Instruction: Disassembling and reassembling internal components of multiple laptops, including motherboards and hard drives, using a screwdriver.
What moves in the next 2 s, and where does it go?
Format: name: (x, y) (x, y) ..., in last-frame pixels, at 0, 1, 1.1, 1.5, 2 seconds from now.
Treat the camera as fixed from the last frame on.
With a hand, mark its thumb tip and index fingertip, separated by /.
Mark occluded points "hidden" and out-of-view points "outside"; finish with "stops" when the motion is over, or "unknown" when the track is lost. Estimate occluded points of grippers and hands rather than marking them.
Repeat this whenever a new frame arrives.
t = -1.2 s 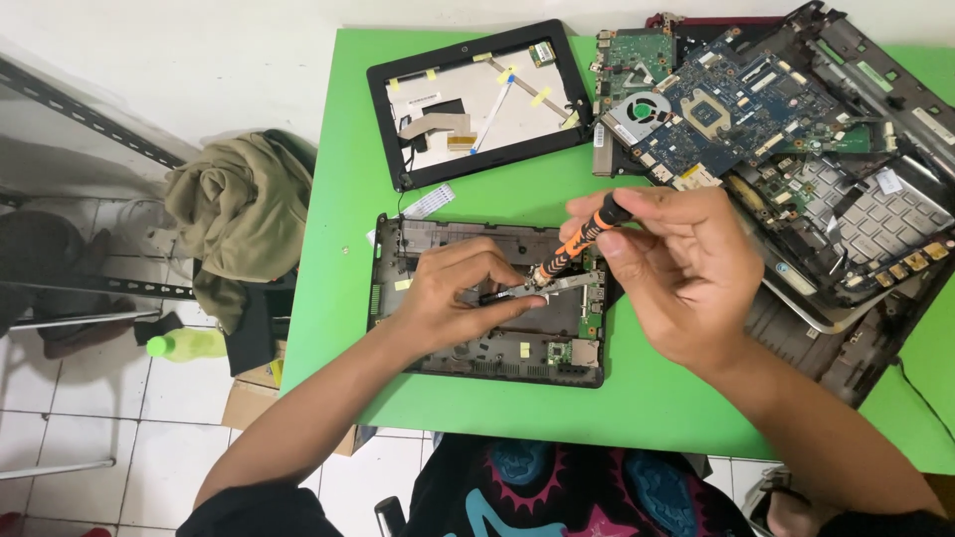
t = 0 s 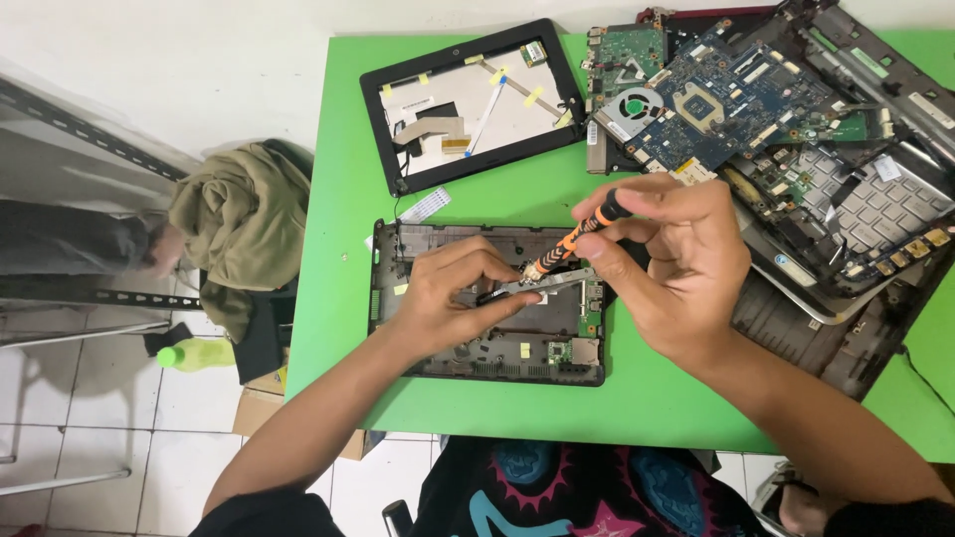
orange and black screwdriver: (573, 242) (571, 265) (565, 262) (559, 263) (554, 274)
left hand: (537, 302)/(515, 281) (535, 306)/(512, 297) (534, 307)/(508, 296) (536, 302)/(503, 294) (528, 317)/(499, 301)
right hand: (588, 241)/(632, 212) (605, 254)/(627, 249) (592, 256)/(616, 245) (583, 258)/(598, 246) (580, 275)/(591, 264)

